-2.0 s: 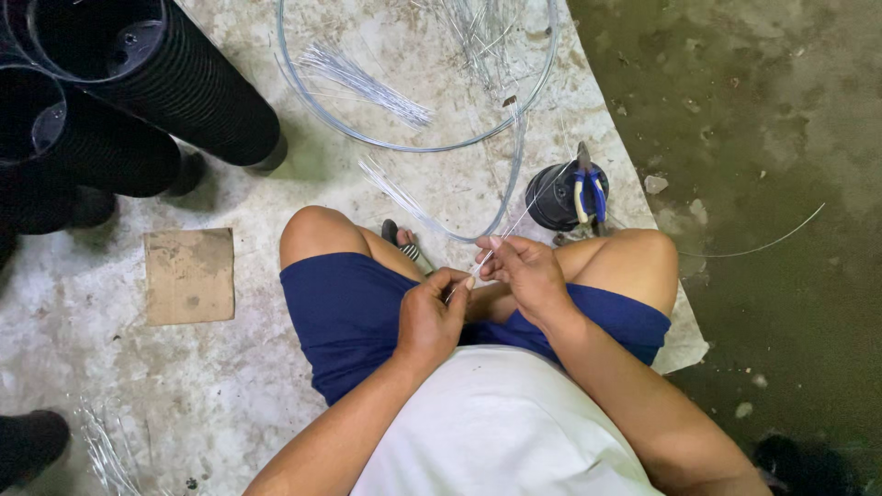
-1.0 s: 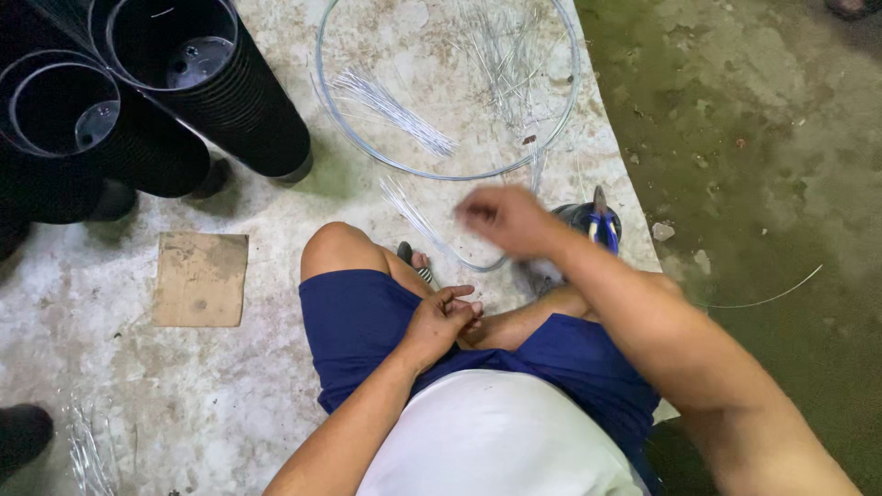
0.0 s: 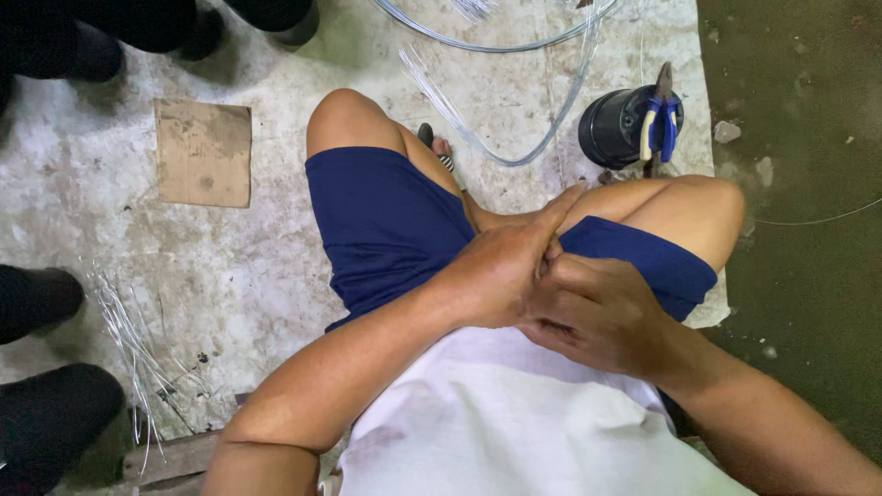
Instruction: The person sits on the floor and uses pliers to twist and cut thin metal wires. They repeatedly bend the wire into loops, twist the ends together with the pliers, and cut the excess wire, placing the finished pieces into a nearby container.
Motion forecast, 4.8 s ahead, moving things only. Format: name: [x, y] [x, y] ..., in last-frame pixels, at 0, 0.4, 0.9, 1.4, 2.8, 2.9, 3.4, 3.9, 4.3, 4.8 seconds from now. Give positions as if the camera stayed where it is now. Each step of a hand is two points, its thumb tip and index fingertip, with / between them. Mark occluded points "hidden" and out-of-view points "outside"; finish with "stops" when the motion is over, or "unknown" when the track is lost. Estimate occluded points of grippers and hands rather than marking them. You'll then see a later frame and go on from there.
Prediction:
left hand: [552, 298]/[579, 180] [555, 307]/[570, 186] [550, 319]/[574, 194] [547, 319]/[571, 203] [453, 194]/[443, 169] [433, 173]/[419, 142] [436, 160]/[425, 139] [438, 167]/[427, 148] [434, 167]/[424, 148] [459, 163]/[453, 147]
right hand: [523, 323]/[528, 302] [520, 325]/[522, 299] [518, 328]/[514, 299] [522, 334]/[522, 300] [520, 173]/[522, 163] [526, 173]/[526, 164] [521, 176]/[521, 180] [520, 184]/[523, 187] [532, 170]/[527, 166] [536, 189]/[541, 182]

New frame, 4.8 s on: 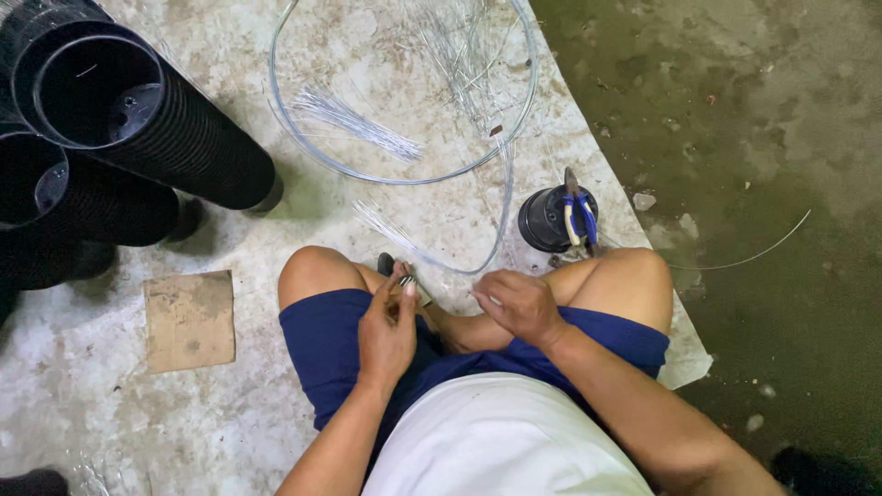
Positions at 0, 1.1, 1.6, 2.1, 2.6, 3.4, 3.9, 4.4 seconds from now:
long thin silver wire: [477, 292] [463, 336] [495, 375] [492, 385] [490, 385] [501, 316] [495, 317] [435, 309]
left hand: [408, 289]/[402, 275] [325, 275]/[330, 248] [356, 270]/[364, 249] [398, 247]/[415, 242] [394, 237]/[407, 220] [477, 271]/[486, 257] [468, 268]/[478, 256] [358, 234]/[377, 222]
right hand: [478, 294]/[481, 288] [518, 300]/[521, 279] [553, 266]/[542, 245] [503, 312]/[487, 293] [499, 306]/[480, 297] [489, 264]/[489, 249] [483, 264]/[486, 248] [438, 315]/[440, 292]

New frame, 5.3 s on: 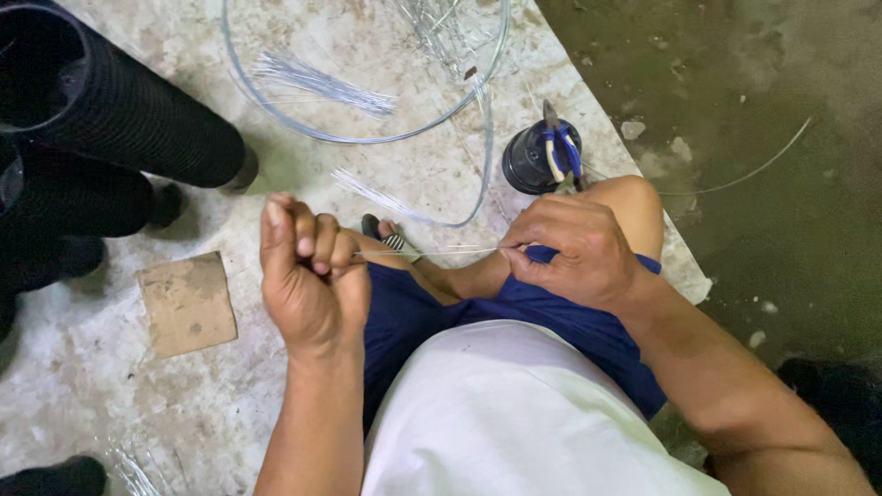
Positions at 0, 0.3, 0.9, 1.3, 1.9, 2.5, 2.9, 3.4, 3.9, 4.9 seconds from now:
long thin silver wire: [427, 251] [433, 258] [438, 266] [381, 221] [411, 248] [407, 275] [407, 280] [430, 285] [437, 279] [449, 285]
left hand: [269, 213]/[286, 206] [242, 233]/[261, 223] [225, 245]/[250, 244] [273, 224]/[278, 203] [473, 274]/[470, 255] [466, 263]/[469, 259] [467, 266]/[469, 263] [467, 272]/[459, 279] [462, 280]/[450, 296] [462, 295]/[455, 301]
right hand: [508, 252]/[513, 245] [548, 248]/[563, 240] [567, 258]/[581, 249] [558, 243]/[562, 236] [488, 272]/[490, 262] [496, 261]/[488, 261] [489, 267]/[485, 269] [481, 276]/[479, 271] [487, 286]/[483, 272] [490, 290]/[483, 289]

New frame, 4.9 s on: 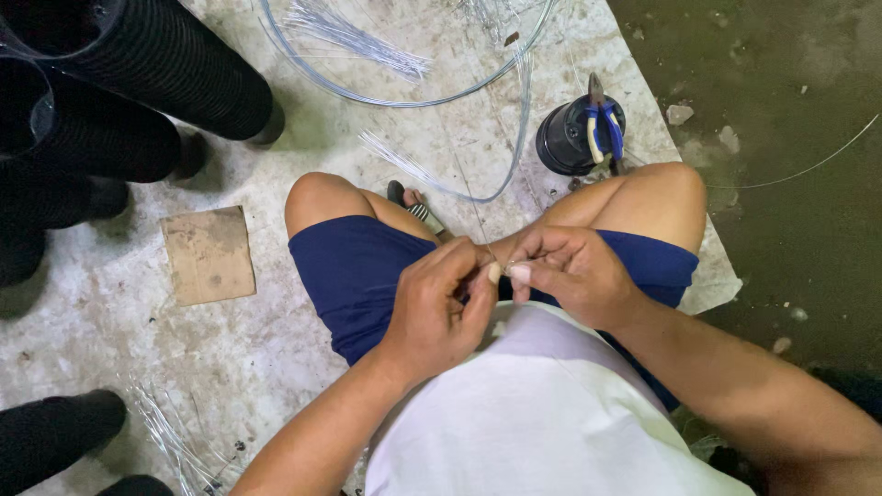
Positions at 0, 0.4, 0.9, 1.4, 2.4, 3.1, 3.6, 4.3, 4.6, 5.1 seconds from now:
long thin silver wire: [475, 262] [477, 265] [463, 270] [436, 281] [361, 223] [339, 214] [338, 219] [411, 218] [423, 223] [439, 250]
short thin silver wire: hidden hidden hidden hidden hidden [441, 106] [486, 129] [512, 234] [530, 211] [507, 228]
left hand: [489, 273]/[480, 279] [498, 278]/[487, 292] [498, 278]/[502, 234] [506, 302]/[516, 284] [382, 224]/[382, 182] [368, 199]/[364, 179] [370, 201]/[366, 181] [451, 205]/[455, 192] [469, 203]/[470, 197] [496, 214]/[492, 206]
right hand: [516, 270]/[509, 269] [518, 283]/[516, 276] [524, 270]/[531, 262] [585, 289]/[597, 297] [441, 179]/[449, 195] [455, 121]/[445, 111] [492, 136]/[489, 135] [542, 252]/[524, 239] [570, 241]/[551, 227] [531, 212]/[519, 207]

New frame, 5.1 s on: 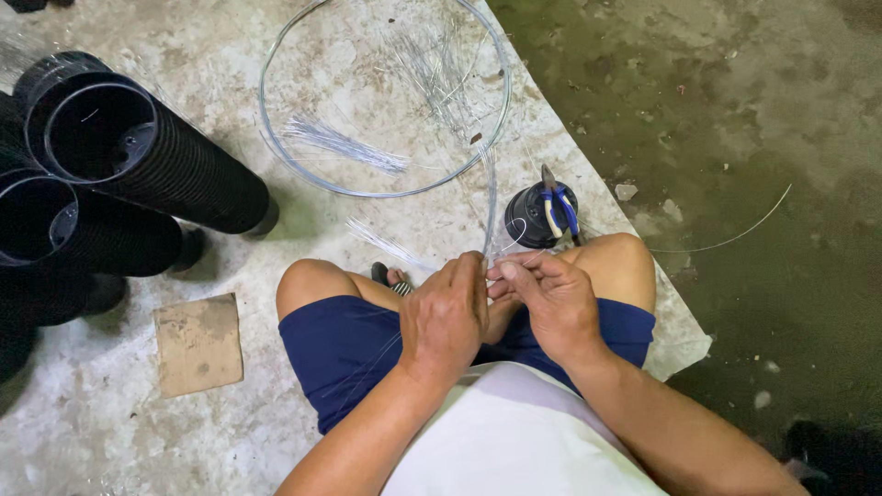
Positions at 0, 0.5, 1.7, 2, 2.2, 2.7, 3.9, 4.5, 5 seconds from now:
long thin silver wire: [434, 306] [426, 291] [439, 312] [435, 309] [436, 312] [434, 318] [439, 324] [429, 316] [422, 322]
short thin silver wire: [491, 285] [486, 281] [495, 281] [493, 278] [492, 280] [486, 287] [488, 296] [480, 291] [478, 298]
left hand: [481, 272]/[477, 265] [477, 277]/[484, 241] [488, 288]/[490, 263] [478, 299]/[489, 269] [478, 298]/[484, 274] [474, 296]/[477, 279] [479, 303]/[484, 293] [471, 298]/[475, 294] [473, 300]/[471, 290]
right hand: [509, 270]/[499, 266] [501, 276]/[494, 282] [510, 271]/[512, 272] [506, 278]/[510, 279] [503, 284]/[505, 281] [528, 275]/[513, 272] [512, 289]/[514, 282] [501, 293]/[500, 287] [491, 308]/[487, 300]

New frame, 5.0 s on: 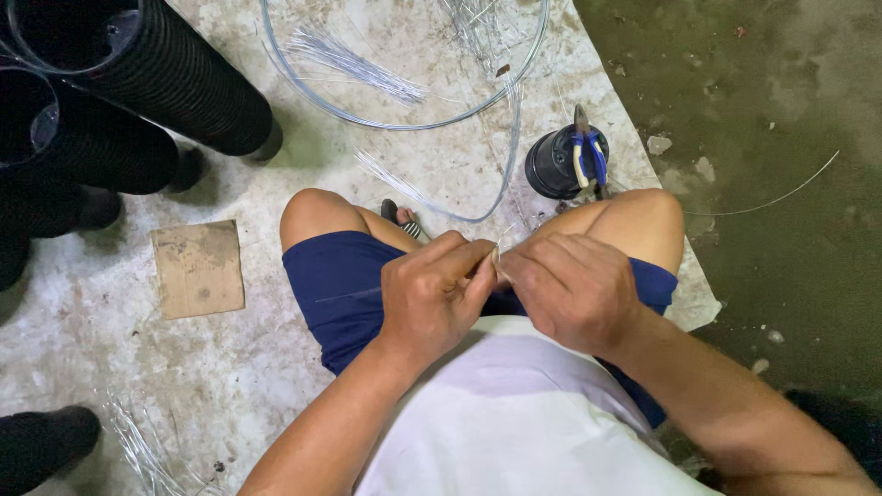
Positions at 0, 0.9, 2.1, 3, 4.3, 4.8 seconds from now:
left hand: [493, 259]/[492, 247] [491, 258]/[495, 246] [498, 264]/[501, 245] [486, 270]/[500, 246] [484, 272]/[485, 265] [493, 278]/[495, 269]
right hand: [513, 269]/[509, 261] [517, 272]/[516, 265] [522, 256]/[529, 253] [525, 265]/[519, 267] [518, 274]/[520, 257] [516, 274]/[516, 259]

